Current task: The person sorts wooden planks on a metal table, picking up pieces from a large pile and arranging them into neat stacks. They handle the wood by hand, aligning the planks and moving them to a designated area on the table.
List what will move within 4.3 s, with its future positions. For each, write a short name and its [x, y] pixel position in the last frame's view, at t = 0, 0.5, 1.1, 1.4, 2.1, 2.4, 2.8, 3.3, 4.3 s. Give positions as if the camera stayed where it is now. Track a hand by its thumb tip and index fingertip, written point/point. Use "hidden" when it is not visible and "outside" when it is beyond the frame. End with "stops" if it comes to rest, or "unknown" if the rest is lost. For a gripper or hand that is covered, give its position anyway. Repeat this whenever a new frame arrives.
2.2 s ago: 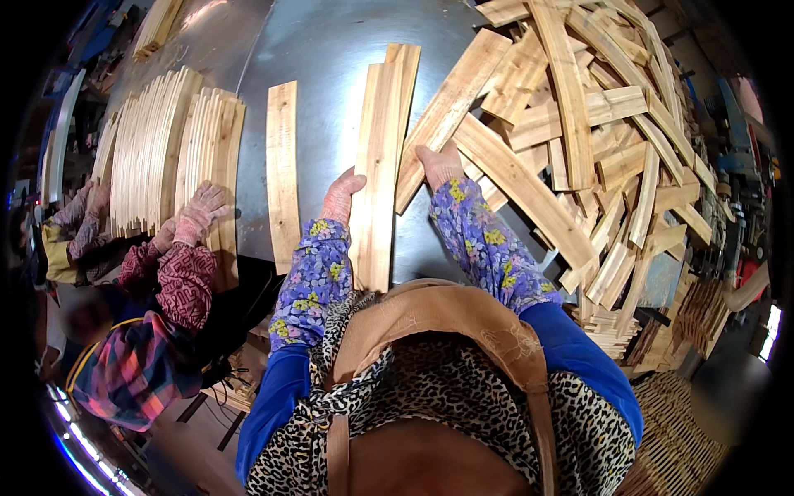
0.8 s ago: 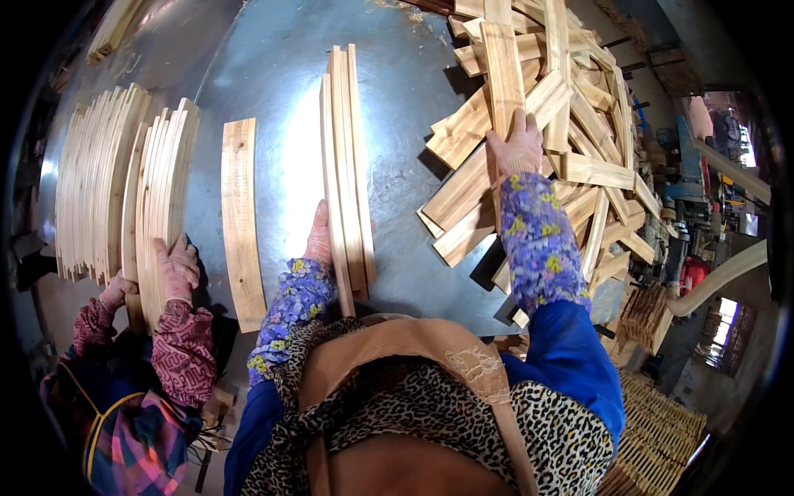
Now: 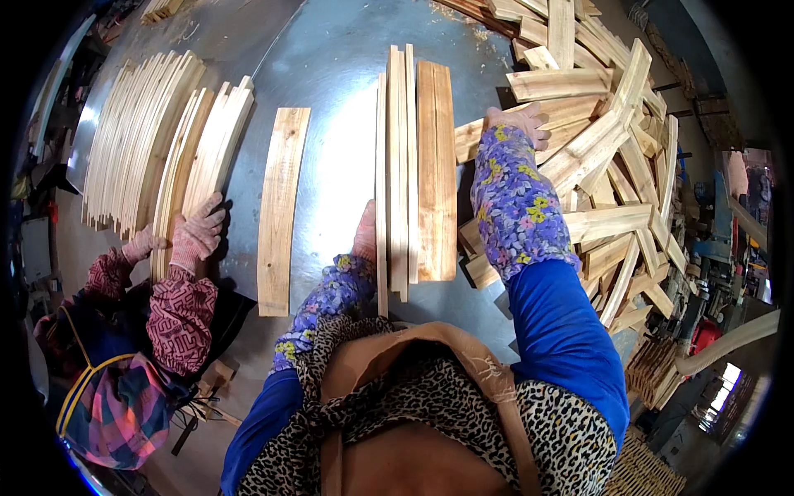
first bundle of wooden planks: [397, 174] [393, 187] [330, 233] [331, 232] [364, 214] [391, 220] [395, 211] [399, 209] [276, 197]
pale knotted plank: [279, 208] [279, 208] [279, 208] [279, 208] [279, 208] [279, 208] [256, 194] [264, 202] [216, 194]
reddish wooden plank: [435, 171] [435, 171] [348, 224] [350, 225] [364, 206] hidden hidden hidden hidden
pale wooden plank: [521, 124] [450, 187] [351, 233] [351, 232] [372, 216] hidden hidden hidden hidden
smooth curved plank: hidden hidden hidden hidden [283, 218] [321, 196] stops
left hand: [372, 196]/[402, 196] [366, 212]/[395, 210] [307, 269]/[288, 247] [324, 291]/[312, 272] [273, 285]/[264, 261] [298, 252]/[297, 231] [262, 252]/[231, 231] [235, 244]/[247, 227] [220, 262]/[203, 232]
right hand: [499, 115]/[540, 110] [449, 210]/[470, 176] [339, 238]/[324, 232] [345, 231]/[332, 229] [370, 229]/[363, 231] [399, 248]/[390, 240] [402, 245]/[393, 230] [406, 245]/[396, 226] [256, 226]/[290, 198]

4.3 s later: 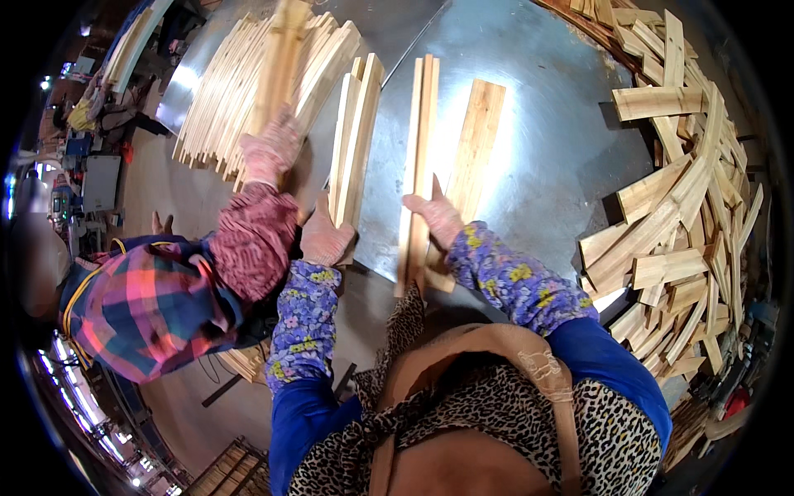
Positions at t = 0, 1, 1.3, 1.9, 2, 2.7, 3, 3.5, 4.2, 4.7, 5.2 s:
first bundle of wooden planks: [419, 171] [326, 123] [286, 96] [286, 96] [286, 96] [286, 96] [286, 96] [286, 96] [286, 96] hidden hidden
second bundle of wooden planks: hidden [660, 203] [658, 228] [577, 219] [567, 210] [569, 155] [553, 153] [551, 207] [545, 206] [566, 195] [560, 189]
long curved plank: hidden [707, 178] [707, 178] [646, 150] [636, 147] [611, 143] [602, 148] hidden hidden hidden hidden
broad pale plank: hidden hidden hidden hidden hidden [662, 169] [682, 218] [546, 218] hidden hidden hidden
dark-knotted plank: hidden hidden hidden hidden hidden hidden hidden [585, 223] [560, 218] hidden hidden
curved tan plank: hidden hidden hidden hidden hidden hidden hidden [633, 161] [626, 148] [583, 196] [581, 195]
light wooden slat: hidden hidden hidden hidden hidden hidden hidden hidden hidden [652, 192] [625, 203]
left hand: [346, 222]/[331, 189] [323, 185]/[307, 148] [482, 230]/[450, 191] [546, 247]/[529, 240] [530, 252]/[514, 247] [534, 197]/[550, 219] [506, 186]/[532, 212] [511, 235]/[528, 245] [506, 218]/[542, 236] [534, 211]/[567, 225] [520, 208]/[545, 220]
right hand: [401, 194]/[429, 176] [601, 249]/[634, 232] [612, 272]/[636, 253] [636, 170]/[633, 131] [630, 165]/[631, 131] [640, 103]/[622, 102] [623, 164]/[612, 165] [545, 279]/[550, 265] [620, 212]/[635, 184] [604, 199]/[619, 191] [606, 216]/[627, 190]

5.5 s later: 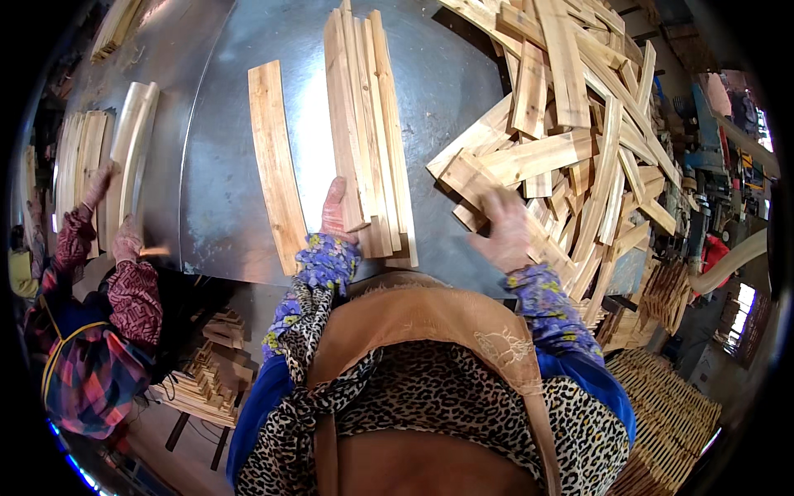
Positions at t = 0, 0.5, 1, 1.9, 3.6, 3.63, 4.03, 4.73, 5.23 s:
smooth curved plank: [275, 167] [275, 167] [237, 165] hidden hidden hidden hidden hidden hidden
second bundle of wooden planks: [367, 136] [353, 142] [278, 161] [162, 143] [162, 143] [162, 143] [162, 143] [162, 143] hidden
tan wooden slat: [509, 213] [418, 164] [301, 162] hidden hidden hidden hidden hidden hidden
reddish-brown plank: hidden hidden hidden [322, 22] [322, 22] [322, 22] [333, 27] [281, 160] [252, 128]
knotty curved plank: hidden hidden hidden hidden [246, 143] [247, 131] [182, 130] stops
pale broad slat: hidden hidden hidden hidden [310, 74] [310, 74] [310, 74] [304, 67] [261, 35]
left hand: [337, 178]/[367, 167] [364, 227]/[317, 193] [296, 253]/[254, 231] [339, 56]/[298, 47] [251, 167]/[234, 147] [244, 170]/[229, 155] [237, 153]/[220, 141] [266, 211]/[260, 193] [267, 106]/[282, 77]
right hand: [469, 234]/[483, 191] [401, 153]/[429, 154] [347, 109]/[367, 68] [479, 30]/[499, 15] [361, 87]/[342, 64] [356, 69]/[344, 45] [315, 44]/[333, 38] [334, 109]/[352, 91] [301, 79]/[315, 67]

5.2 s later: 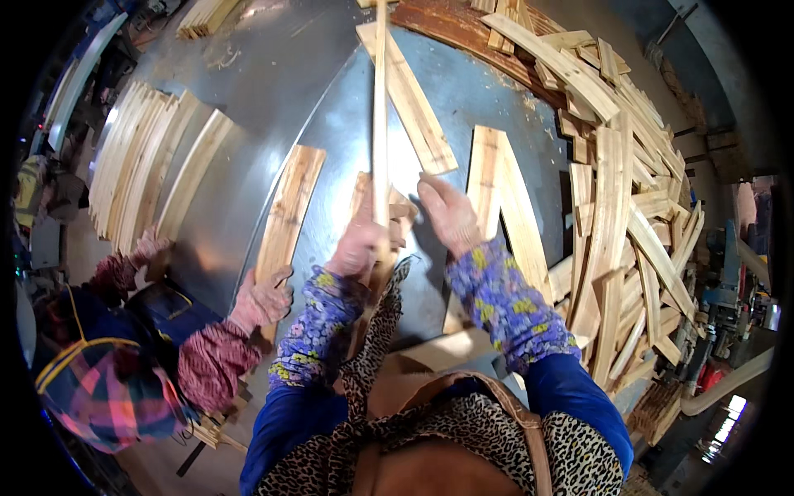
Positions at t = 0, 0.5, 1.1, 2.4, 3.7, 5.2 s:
reddish-brown plank: [362, 248] [362, 248] [362, 248] [410, 271] hidden hidden
pale broad slat: [381, 124] [359, 33] [426, 109] hidden hidden hidden
pale knotted slat: [409, 99] [429, 93] [492, 189] hidden hidden hidden
third bundle of wooden planks: hidden hidden hidden hidden [534, 240] [404, 246]
left hand: [381, 225]/[393, 185] [312, 74]/[355, 67] [413, 184]/[406, 146] [372, 285]/[357, 265] [495, 281]/[513, 226] [452, 252]/[390, 234]
right hand: [413, 196]/[423, 178] [445, 158]/[463, 145] [479, 243]/[466, 232] [420, 275]/[423, 275] [493, 353]/[517, 304] [577, 352]/[605, 334]

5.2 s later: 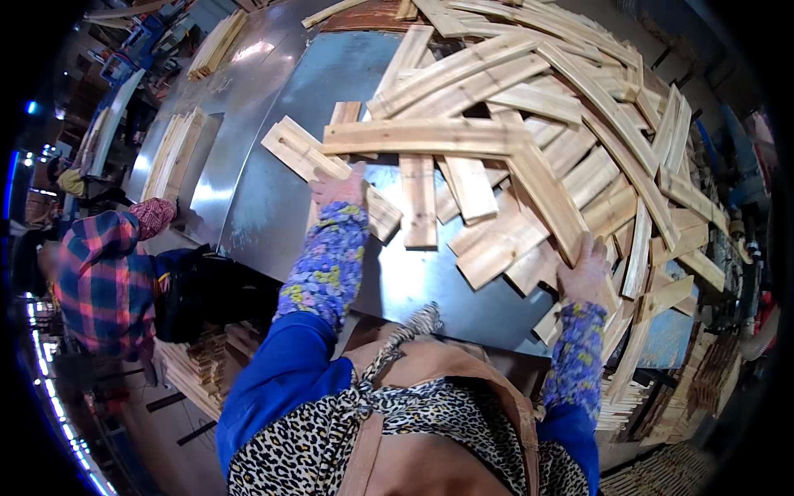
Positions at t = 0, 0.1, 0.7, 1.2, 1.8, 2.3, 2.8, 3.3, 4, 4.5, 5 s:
third bundle of wooden planks: [329, 176] [339, 174] [313, 188] [296, 204] [280, 195] [284, 193] [308, 230] [300, 243] [328, 190] [324, 177] [328, 184]
tan wooden plank: [428, 136] [428, 136] [428, 136] [428, 136] [428, 136] [378, 132] [289, 225] hidden hidden hidden hidden
thin wooden slat: hidden hidden hidden [359, 118] [272, 185] hidden hidden hidden hidden hidden hidden
flat knotted plank: hidden hidden hidden [320, 168] [329, 163] [277, 183] hidden hidden hidden hidden hidden
pinkish wooden plank: [337, 136] [337, 136] [337, 136] [337, 136] [337, 136] [337, 136] [328, 186] hidden hidden hidden hidden
light knotted plank: hidden hidden hidden hidden hidden hidden hidden [417, 162] [368, 188] [337, 188] hidden
yellowish curved plank: hidden hidden hidden hidden hidden hidden hidden [519, 79] [519, 79] [455, 87] [344, 165]
left hand: [368, 172]/[320, 171] [373, 171]/[326, 162] [297, 187]/[319, 188] [277, 190]/[297, 195] [255, 186]/[280, 185] [255, 187]/[279, 186] [278, 194]/[291, 179] [307, 229]/[285, 199] [339, 236]/[308, 211] [337, 245]/[303, 209] [343, 251]/[304, 214]
right hand: [566, 269]/[592, 236] [575, 262]/[602, 230] [305, 192]/[315, 181] [387, 151]/[405, 150] [326, 232]/[345, 202] [406, 159]/[419, 124] [321, 195]/[350, 164] [318, 213]/[332, 200] [361, 214]/[370, 198] [482, 109]/[467, 101] [388, 198]/[391, 157]

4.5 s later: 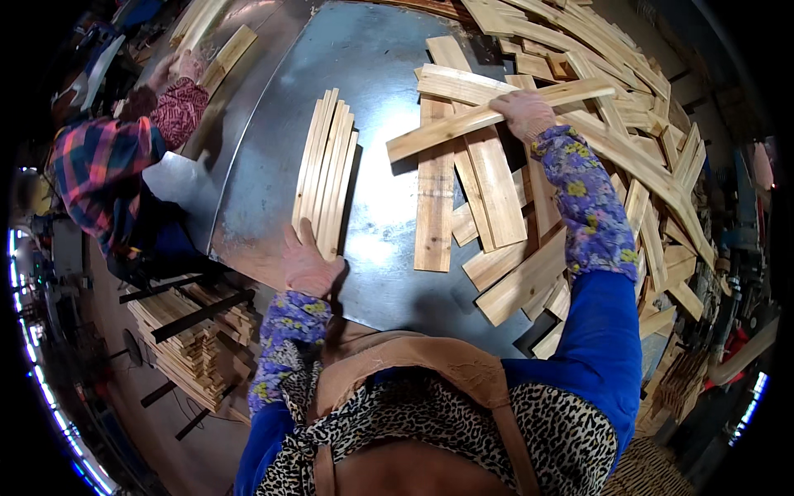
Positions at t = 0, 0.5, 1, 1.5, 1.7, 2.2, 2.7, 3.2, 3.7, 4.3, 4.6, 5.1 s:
third bundle of wooden planks: [323, 180] [327, 188] [325, 193] [277, 203] [277, 195] [269, 199] [269, 199] [269, 199] [269, 199] [259, 184] [240, 177] [188, 134]
yellowish curved plank: [496, 114] [358, 190] hidden hidden hidden hidden hidden hidden hidden hidden hidden hidden
brown-streaked plank: [434, 184] [434, 178] [350, 191] [302, 219] [298, 199] [318, 190] [318, 190] [318, 190] [303, 187] hidden hidden hidden
pair of striped planks: hidden hidden hidden [519, 163] [508, 166] [432, 125] [357, 191] [353, 205] [345, 199] hidden hidden hidden
pair of pale planks: [484, 155] [484, 155] [484, 155] [484, 155] [484, 155] [469, 159] [446, 133] [370, 172] [369, 174] hidden hidden hidden
curved golden plank: hidden hidden hidden hidden hidden hidden hidden hidden hidden [461, 151] [433, 130] [392, 181]
left hand: [340, 261]/[301, 220] [347, 268]/[303, 226] [327, 261]/[292, 223] [296, 245]/[247, 211] [294, 247]/[253, 213] [407, 212]/[381, 168] [347, 231]/[336, 235] [351, 252]/[345, 248] [294, 285]/[291, 273] [308, 266]/[294, 231] [291, 252]/[272, 227] [370, 243]/[375, 227]
right hand: [505, 122]/[490, 111] [396, 213]/[402, 168] [325, 253]/[351, 218] [299, 240]/[313, 220] [436, 182]/[462, 160] [450, 170]/[471, 147] [441, 169]/[465, 132] [346, 221]/[363, 192] [345, 220]/[370, 199] [299, 221]/[304, 244] [469, 157]/[465, 132] [404, 204]/[424, 192]

